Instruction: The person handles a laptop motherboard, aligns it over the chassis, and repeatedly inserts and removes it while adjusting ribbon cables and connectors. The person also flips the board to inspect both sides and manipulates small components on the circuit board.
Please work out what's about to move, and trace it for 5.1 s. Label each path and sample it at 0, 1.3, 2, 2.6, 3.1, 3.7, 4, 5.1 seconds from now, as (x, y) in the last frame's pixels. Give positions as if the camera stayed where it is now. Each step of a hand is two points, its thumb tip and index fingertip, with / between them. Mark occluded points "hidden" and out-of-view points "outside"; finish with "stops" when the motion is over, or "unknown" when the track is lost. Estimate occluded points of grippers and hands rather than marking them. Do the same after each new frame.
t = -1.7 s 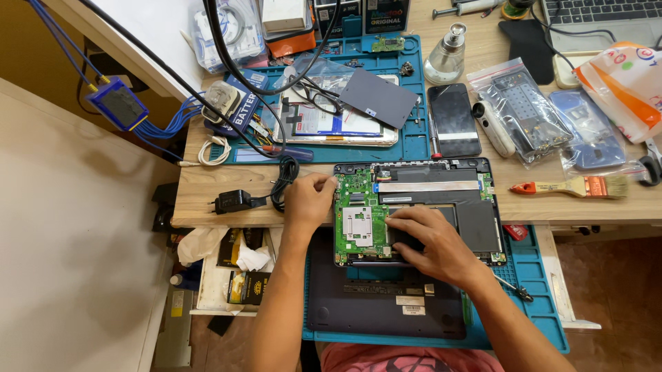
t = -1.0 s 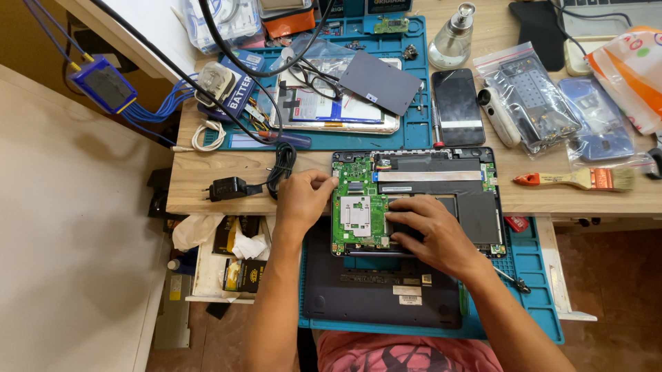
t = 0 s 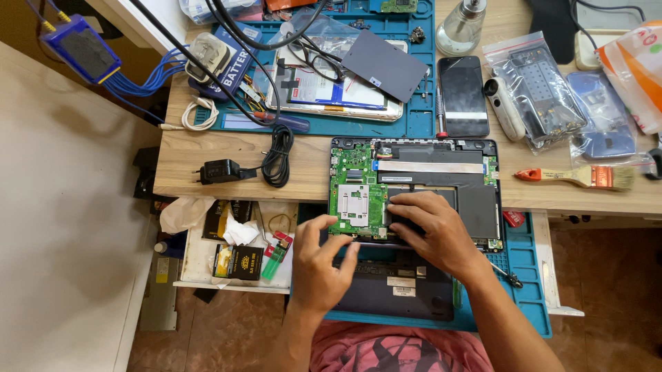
left hand: (354, 242)/(350, 241) (334, 240)/(332, 221) (331, 236)/(329, 222) (330, 171)/(329, 170) (337, 167)/(333, 168) (344, 166)/(331, 163) (343, 167)/(331, 163) (352, 164)/(352, 167)
right hand: (392, 225)/(388, 207) (391, 226)/(390, 211) (392, 226)/(387, 209) (392, 222)/(385, 209) (391, 222)/(386, 207) (410, 208)/(405, 194) (411, 214)/(409, 205) (390, 222)/(387, 201)

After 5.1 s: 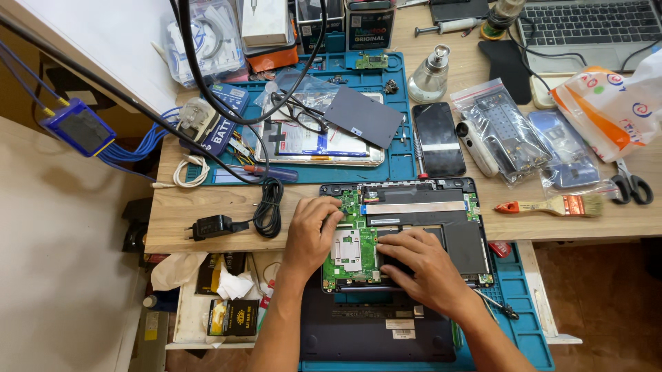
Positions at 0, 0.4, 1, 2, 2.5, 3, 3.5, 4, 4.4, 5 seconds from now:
left hand: (340, 213)/(340, 216) (328, 214)/(334, 203) (340, 229)/(343, 199) (336, 234)/(345, 211) (327, 234)/(340, 206) (325, 229)/(337, 208) (337, 223)/(341, 217) outside outside (329, 221)/(334, 225)
right hand: (381, 267)/(376, 247) (380, 267)/(374, 251) (373, 266)/(372, 238) (393, 237)/(394, 219) (385, 291)/(384, 252) (444, 284)/(454, 256) (451, 280)/(458, 254) (456, 273)/(461, 254) (456, 271)/(460, 252) (457, 268)/(460, 248)

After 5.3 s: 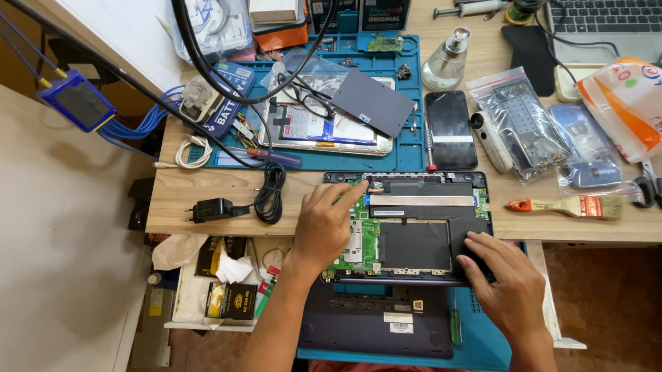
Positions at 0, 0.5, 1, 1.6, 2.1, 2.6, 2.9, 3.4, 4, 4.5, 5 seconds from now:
left hand: (342, 209)/(365, 183) (340, 206)/(367, 189) (332, 194)/(347, 184) (317, 191)/(329, 184) stops

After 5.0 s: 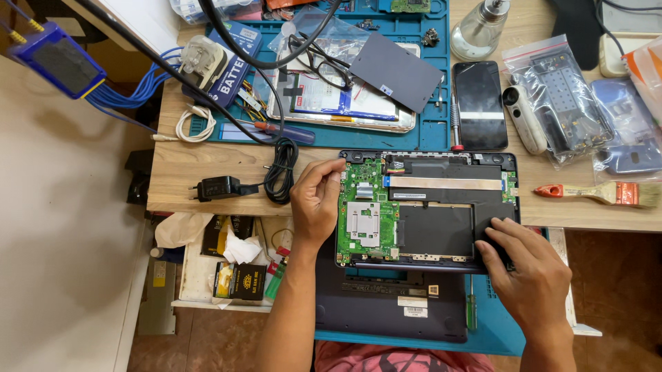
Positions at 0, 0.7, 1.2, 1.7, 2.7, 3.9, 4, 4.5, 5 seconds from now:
green laptop motherboard: (366, 213) (366, 213) (366, 213) (366, 213) (366, 213) (368, 211) (368, 211) (370, 219) (442, 204)
left hand: (334, 174)/(345, 164) (335, 174)/(344, 165) (334, 174)/(345, 165) (335, 174)/(346, 164) (334, 176)/(345, 164) (338, 174)/(347, 163) (338, 174)/(347, 163) (316, 169)/(324, 152) (334, 171)/(330, 150)
right hand: (484, 240)/(488, 230) (483, 240)/(487, 229) (483, 239)/(488, 228) (482, 241)/(488, 230) (406, 259)/(404, 221) (402, 237)/(403, 211) (401, 236)/(401, 217) (403, 240)/(405, 222) (452, 234)/(429, 192)

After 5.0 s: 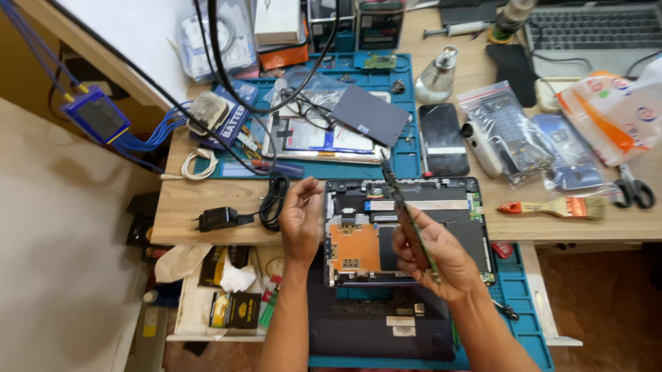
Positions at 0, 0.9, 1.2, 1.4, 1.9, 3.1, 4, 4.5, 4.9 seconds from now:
green laptop motherboard: (410, 222) (440, 228) (439, 229) (439, 230) (449, 225) (366, 241) (359, 236) stops
left hand: (315, 198)/(312, 180) (323, 194)/(321, 181) (324, 195)/(322, 180) (324, 195)/(322, 181) (318, 195)/(315, 181) (353, 251)/(354, 232) (354, 250)/(345, 225) stops
right hand: (415, 243)/(396, 211) (445, 251)/(395, 225) (446, 254)/(396, 226) (435, 252)/(397, 228) (440, 249)/(398, 214) (408, 259)/(408, 225) (404, 269)/(398, 248) (403, 267)/(397, 246) (405, 264)/(398, 237)

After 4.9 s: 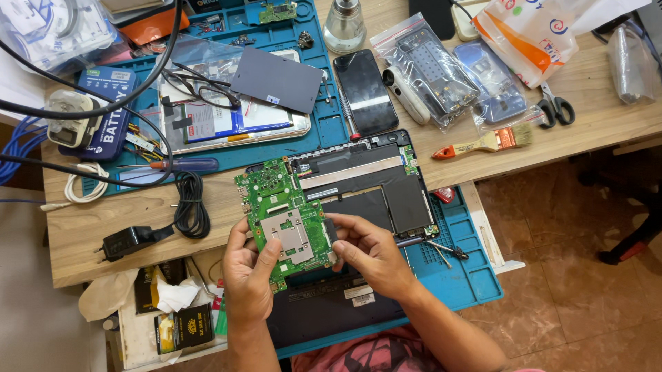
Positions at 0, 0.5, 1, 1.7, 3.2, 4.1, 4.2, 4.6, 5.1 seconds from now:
green laptop motherboard: (284, 222) (269, 226) (244, 228) (243, 237) (253, 226) (264, 231) stops
left hand: (275, 240)/(264, 213) (257, 245)/(244, 217) (234, 241)/(226, 215) (230, 244)/(221, 215) (236, 232)/(229, 209) (253, 239)/(237, 211) (254, 237)/(239, 210) stops
right hand: (336, 244)/(326, 216) (335, 247)/(327, 211) (315, 247)/(304, 228) (293, 211)/(275, 201) (287, 198)/(283, 180) (294, 181)/(288, 150) (294, 165)/(288, 151) (290, 168)/(282, 152) (289, 170)/(279, 157)

